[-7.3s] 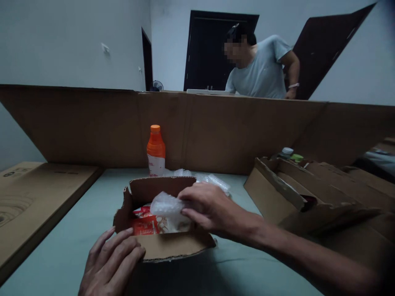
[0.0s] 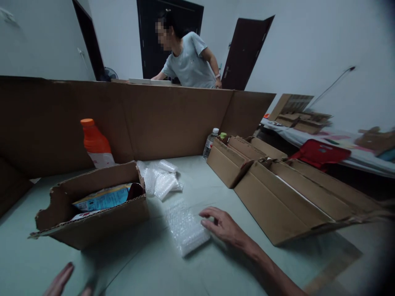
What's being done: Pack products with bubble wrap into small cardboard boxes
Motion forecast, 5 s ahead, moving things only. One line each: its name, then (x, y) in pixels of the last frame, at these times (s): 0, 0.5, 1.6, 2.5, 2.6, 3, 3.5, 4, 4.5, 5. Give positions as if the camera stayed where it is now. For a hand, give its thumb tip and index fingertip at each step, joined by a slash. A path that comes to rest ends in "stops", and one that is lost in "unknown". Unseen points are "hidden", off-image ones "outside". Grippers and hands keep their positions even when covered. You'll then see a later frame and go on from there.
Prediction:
small cardboard box with blue and white packets: (96, 208) (96, 208) (102, 205) (96, 190) stops
bubble wrap sheet: (188, 229) (182, 264) (160, 248) (160, 248) (166, 266) (161, 295) (138, 290) outside (151, 286) (148, 275)
right hand: (202, 220)/(199, 217) outside/(181, 264) (145, 217)/(141, 202) (181, 209)/(178, 200) (190, 227)/(186, 215) (178, 228)/(175, 226) (166, 257)/(161, 239) outside outside/(168, 291) outside/(167, 285)

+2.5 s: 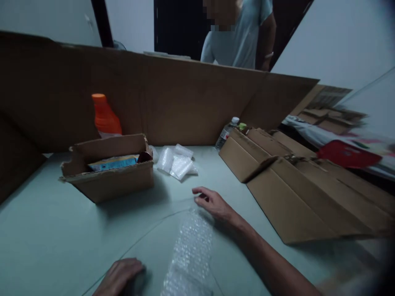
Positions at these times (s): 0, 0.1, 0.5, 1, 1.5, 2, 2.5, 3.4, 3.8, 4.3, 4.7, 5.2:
small cardboard box with blue and white packets: (111, 169) (111, 169) (111, 169) (111, 169) (111, 169) (111, 169) (111, 169) (111, 169) (111, 169) (111, 169) (116, 184) (112, 229)
bubble wrap sheet: (190, 255) (193, 266) outside (168, 290) outside (174, 280) (170, 268) (166, 264) outside (168, 285) (178, 257) hidden
right hand: (195, 200)/(191, 191) (202, 219)/(199, 207) (190, 219)/(186, 216) (179, 245)/(173, 228) (192, 294)/(191, 295) outside/(180, 278) (189, 286)/(180, 272) (175, 269)/(169, 257) (179, 277)/(174, 250) (183, 253)/(180, 256) (199, 231)/(192, 225) (119, 199)/(120, 197)

